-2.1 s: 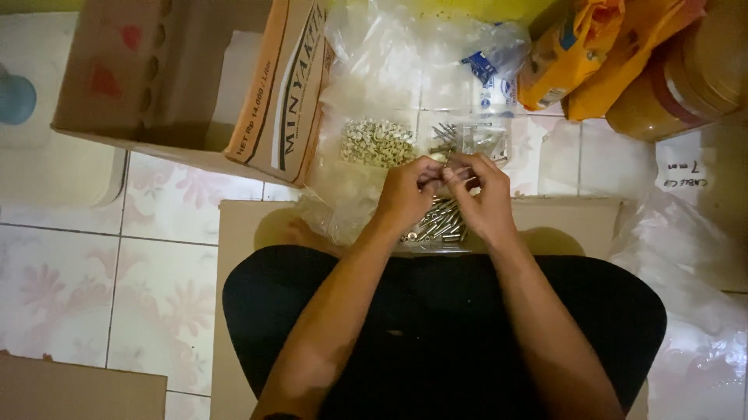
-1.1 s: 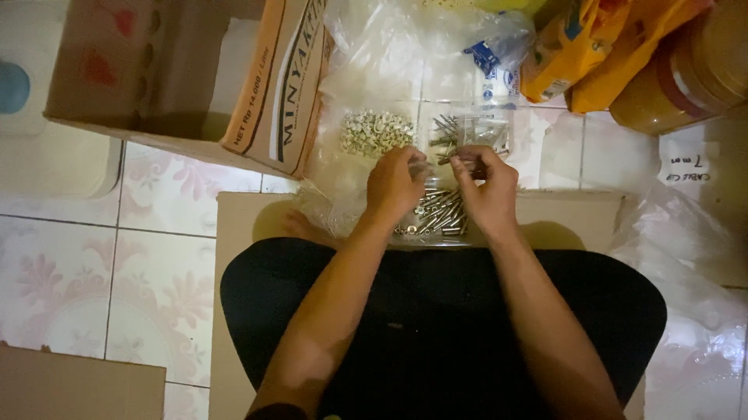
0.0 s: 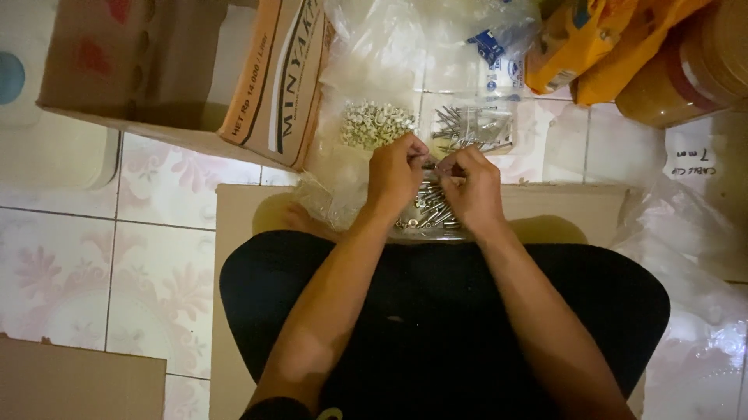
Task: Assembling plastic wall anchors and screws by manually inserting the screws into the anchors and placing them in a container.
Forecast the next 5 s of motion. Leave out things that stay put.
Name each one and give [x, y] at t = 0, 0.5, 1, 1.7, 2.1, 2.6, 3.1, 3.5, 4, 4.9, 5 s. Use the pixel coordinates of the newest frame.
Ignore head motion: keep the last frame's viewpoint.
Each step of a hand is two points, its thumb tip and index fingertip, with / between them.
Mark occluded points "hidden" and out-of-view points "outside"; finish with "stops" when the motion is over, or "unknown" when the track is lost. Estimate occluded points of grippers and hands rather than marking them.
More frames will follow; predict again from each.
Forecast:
metal anchor bolt: [429, 166] [423, 163] [423, 154] [427, 157] [427, 157] [430, 158] [431, 157] [433, 170] [438, 178] stops
left hand: [422, 161]/[425, 157] [421, 163]/[423, 157] [419, 161]/[423, 155] [425, 161]/[425, 155] [429, 163]/[426, 157] [430, 163]/[426, 158] [430, 164]/[426, 160] [430, 176]/[427, 173] [437, 190]/[437, 182] [429, 191]/[431, 186] [434, 188]/[438, 181]
right hand: [441, 177]/[442, 171] [433, 184]/[434, 175] [432, 207]/[435, 198] [446, 207]/[440, 191] [444, 204]/[444, 209] [440, 208]/[439, 212] [441, 217]/[444, 217] [444, 199]/[441, 192] [447, 187]/[452, 175] [446, 203]/[448, 202] [444, 192]/[441, 191]

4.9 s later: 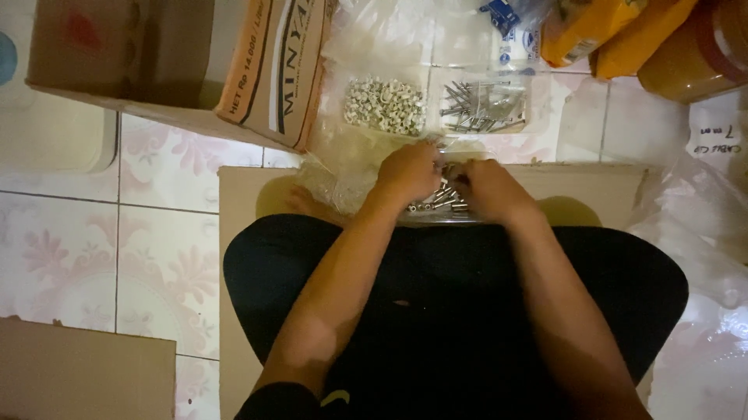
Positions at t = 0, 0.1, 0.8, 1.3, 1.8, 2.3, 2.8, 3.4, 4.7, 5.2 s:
left hand: [436, 176]/[438, 170] [441, 172]/[446, 166] [437, 167]/[442, 155] [435, 170]/[440, 160] [440, 171]/[444, 160] [444, 161]/[435, 163] [443, 181]/[439, 162] [445, 177]/[442, 153] [445, 194]/[436, 172] [431, 191]/[425, 182]
right hand: [453, 188]/[455, 188] [452, 177]/[448, 176] [454, 196]/[455, 198] [464, 183]/[458, 175] [466, 166]/[461, 162] [462, 179]/[460, 168] [465, 170]/[466, 157] [463, 169]/[465, 158] [460, 173]/[456, 163] [470, 160]/[471, 157]

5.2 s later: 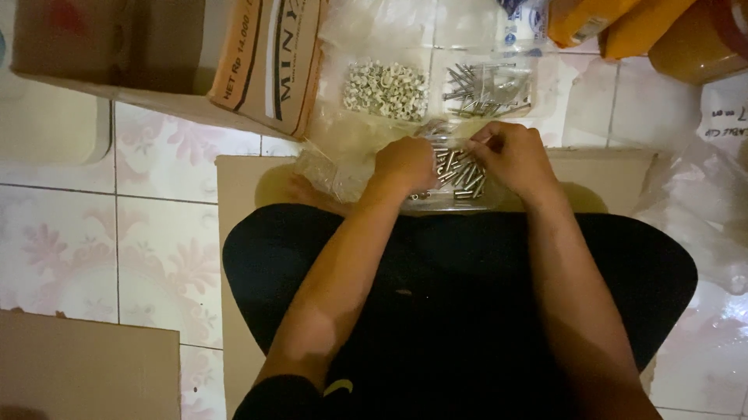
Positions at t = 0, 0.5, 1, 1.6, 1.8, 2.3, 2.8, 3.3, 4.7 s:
metal anchor bolt: hidden hidden hidden hidden hidden hidden [449, 141] [444, 131] [443, 110]
left hand: [430, 181]/[424, 172] [434, 176]/[425, 171] [433, 179]/[427, 173] [431, 180]/[428, 171] [433, 180]/[430, 170] [437, 176]/[434, 162] [451, 150]/[450, 140] [446, 147]/[446, 125] [446, 124]/[447, 95]
right hand: [470, 149]/[471, 146] [469, 174]/[465, 166] [468, 177]/[465, 164] [463, 177]/[459, 165] [469, 171]/[466, 163] [462, 176]/[463, 157] [454, 162]/[475, 117] [453, 173]/[464, 158] [486, 130]/[488, 124]

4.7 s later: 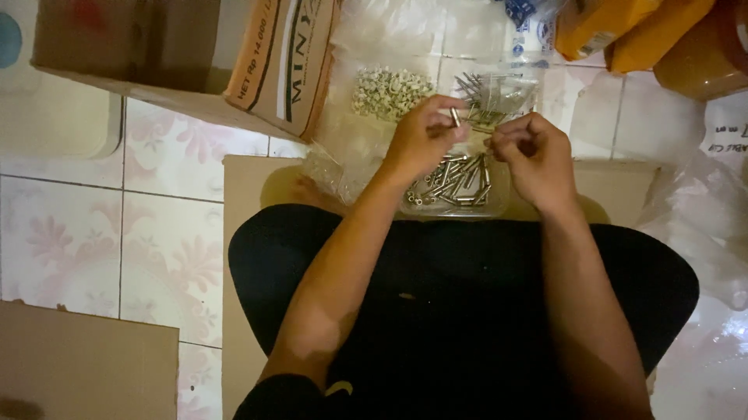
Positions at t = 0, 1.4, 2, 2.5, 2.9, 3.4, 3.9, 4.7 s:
right hand: [497, 137]/[499, 132] [469, 143]/[487, 127] [449, 182]/[448, 172] [419, 196]/[423, 200] [433, 196]/[437, 201] [443, 187]/[441, 193] [448, 187]/[447, 189] [473, 141]/[476, 135]

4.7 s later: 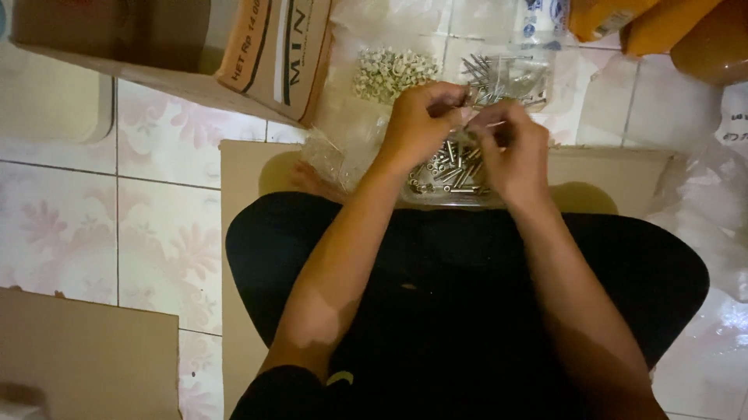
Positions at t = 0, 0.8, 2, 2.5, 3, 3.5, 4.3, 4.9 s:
right hand: [476, 127]/[479, 121] [476, 112]/[499, 91] [433, 176]/[443, 177] [436, 178]/[435, 166] [431, 175]/[433, 174] [457, 155]/[450, 149] [484, 100]/[486, 100] [504, 96]/[486, 101]

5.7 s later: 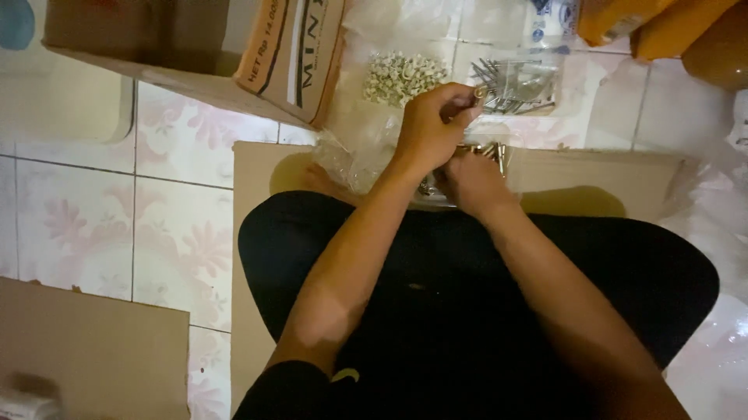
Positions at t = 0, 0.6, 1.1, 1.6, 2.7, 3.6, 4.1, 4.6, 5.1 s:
metal anchor bolt: [478, 96] [476, 101] [484, 114] [484, 121] [484, 121] [486, 123] [484, 123] [483, 124] [476, 124]
small metal washer: [480, 92] [478, 98] [488, 112] hidden hidden hidden hidden hidden hidden
small metal nut: hidden hidden [509, 114] [492, 118] [494, 116] [495, 119] [492, 120] [490, 121] hidden
left hand: [475, 114]/[477, 97] [474, 118]/[476, 102] [481, 132]/[485, 114] [477, 132]/[489, 119] [483, 136]/[491, 117] [476, 136]/[487, 120] [476, 136]/[488, 121] [473, 137]/[488, 124] [476, 142]/[485, 126]
right hand: [442, 179]/[451, 177] [445, 188]/[450, 185] [505, 117]/[512, 104] [489, 125]/[496, 112] [496, 118]/[509, 99] [491, 126]/[501, 110] [494, 123]/[503, 114] [493, 123]/[494, 114] [483, 124]/[496, 114]

